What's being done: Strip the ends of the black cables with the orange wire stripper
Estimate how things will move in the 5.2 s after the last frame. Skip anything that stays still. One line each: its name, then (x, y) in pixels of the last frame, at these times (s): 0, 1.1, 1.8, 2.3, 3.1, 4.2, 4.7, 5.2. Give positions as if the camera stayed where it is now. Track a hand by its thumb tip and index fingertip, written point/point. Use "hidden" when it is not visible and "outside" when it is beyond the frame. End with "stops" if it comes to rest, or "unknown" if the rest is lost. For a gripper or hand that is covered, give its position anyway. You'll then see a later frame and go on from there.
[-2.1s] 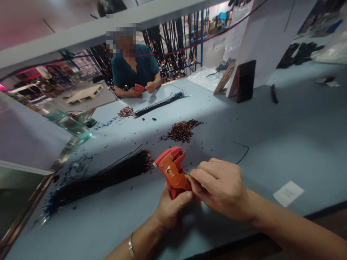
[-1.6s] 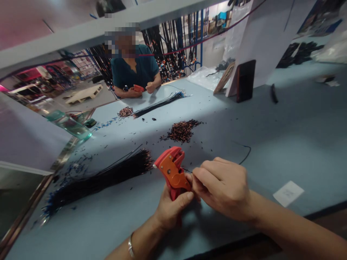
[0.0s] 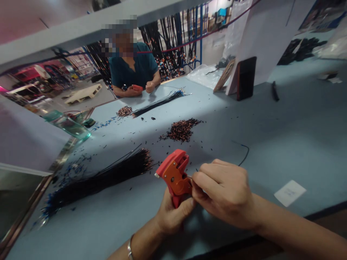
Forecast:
left hand: (194, 201)/(195, 189) (196, 201)/(196, 189) (196, 201)/(197, 185) (197, 202)/(197, 190) (196, 200)/(195, 193) (196, 198)/(195, 187) (196, 199)/(196, 191) (196, 195)/(198, 203)

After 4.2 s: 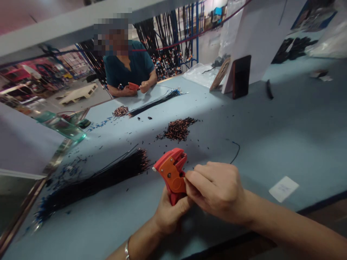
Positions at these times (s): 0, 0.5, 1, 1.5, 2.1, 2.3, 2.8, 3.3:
orange wire stripper: (174, 179) (175, 180) (174, 180) (175, 179) (164, 174) (154, 168) (145, 165) (144, 167)
single black cable: (232, 162) (231, 162) (231, 162) (230, 161) (233, 154) (229, 150) (211, 144) (207, 147)
left hand: (193, 198)/(192, 187) (192, 198)/(193, 191) (192, 195)/(195, 202) (191, 192)/(188, 206) (183, 186)/(184, 177) (161, 173)/(171, 170) (148, 169)/(157, 167) (146, 170)/(155, 167)
right hand: (193, 176)/(198, 190) (194, 175)/(199, 190) (191, 175)/(198, 189) (191, 174)/(198, 188) (190, 164)/(193, 170) (194, 155)/(195, 162) (190, 162)/(190, 168) (184, 161)/(183, 165)

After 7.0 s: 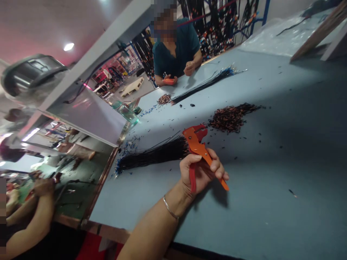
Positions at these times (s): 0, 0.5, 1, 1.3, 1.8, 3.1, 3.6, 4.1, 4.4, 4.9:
orange wire stripper: (200, 151) (196, 153) (199, 155) (200, 155) (201, 156) (223, 172) (224, 176) stops
single black cable: hidden hidden (337, 190) (325, 197) outside (318, 171) (317, 169) (315, 171) (316, 173) (315, 169)
left hand: (201, 156)/(214, 156) (199, 158)/(213, 159) (202, 160)/(216, 160) (203, 160)/(217, 161) (205, 163)/(220, 163) (236, 199)/(247, 189) (233, 207)/(248, 198) (237, 207)/(253, 199) (243, 204)/(253, 200) (240, 202)/(251, 202)

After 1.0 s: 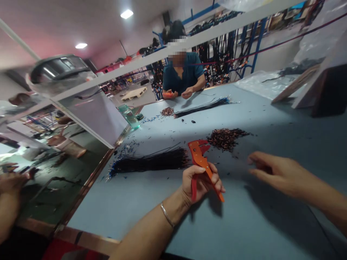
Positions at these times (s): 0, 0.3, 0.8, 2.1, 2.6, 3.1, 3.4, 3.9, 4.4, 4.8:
orange wire stripper: (202, 164) (203, 164) (204, 165) (222, 180) (222, 184) (223, 186) (224, 186) (223, 184) stops
single black cable: (306, 204) (298, 207) (333, 176) (291, 183) (291, 181) (289, 182) (290, 184) (290, 182) stops
left hand: (204, 168)/(216, 171) (205, 169)/(217, 171) (207, 172)/(219, 173) (233, 203)/(241, 197) (230, 210)/(242, 205) (233, 210)/(246, 206) (238, 208)/(245, 207) (236, 206)/(244, 208) (235, 202)/(242, 210) (234, 202)/(244, 209)
right hand: (247, 165)/(249, 163) (238, 170)/(245, 182) (294, 164)/(278, 148) (257, 164)/(252, 167) (258, 164)/(253, 167) (256, 166)/(251, 169) (257, 167)/(252, 171) (256, 166)/(249, 169) (255, 165)/(249, 168) (254, 164)/(247, 166)

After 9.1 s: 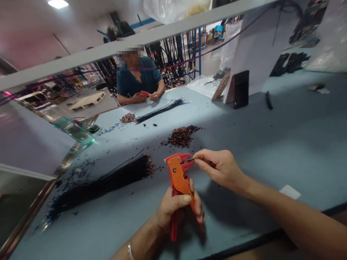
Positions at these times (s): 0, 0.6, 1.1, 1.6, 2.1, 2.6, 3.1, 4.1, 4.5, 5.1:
single black cable: (217, 168) (220, 167) (220, 168) (220, 170) (220, 172) (221, 172) (241, 173) (244, 172) (238, 176) (236, 180)
left hand: (190, 198)/(191, 193) (191, 193)/(198, 176) (194, 193)/(201, 183) (202, 208)/(202, 197) (202, 202)/(194, 204) (200, 199)/(195, 207) (196, 193)/(190, 204) (191, 188)/(192, 189) (191, 189)/(192, 186) (192, 193)/(194, 188)
right hand: (197, 160)/(194, 163) (199, 160)/(197, 165) (199, 160)/(197, 166) (200, 162)/(197, 167) (199, 162)/(197, 166) (199, 163)/(197, 167) (199, 162)/(195, 167) (199, 162)/(194, 161) (195, 169)/(192, 172) (198, 169)/(193, 170)

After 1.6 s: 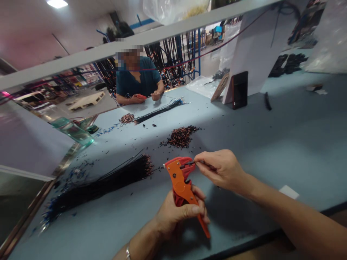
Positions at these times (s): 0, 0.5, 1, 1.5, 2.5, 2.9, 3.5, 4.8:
orange wire stripper: (182, 189) (181, 189) (181, 189) (178, 188) (175, 184) (175, 183) (175, 184) (172, 191)
single black cable: (219, 171) (219, 172) (220, 172) (240, 174) (243, 173) (236, 177) (235, 181) (233, 189)
left hand: (201, 209)/(201, 198) (201, 202)/(193, 205) (199, 199)/(194, 208) (195, 193)/(189, 205) (190, 188)/(191, 190) (190, 190)/(191, 187) (191, 193)/(193, 189) (192, 195)/(193, 192)
right hand: (199, 162)/(196, 168) (198, 163)/(196, 167) (198, 163)/(196, 168) (198, 163)/(194, 168) (198, 163)/(193, 161) (194, 170)/(192, 173) (197, 170)/(192, 171) (191, 179)/(191, 185)

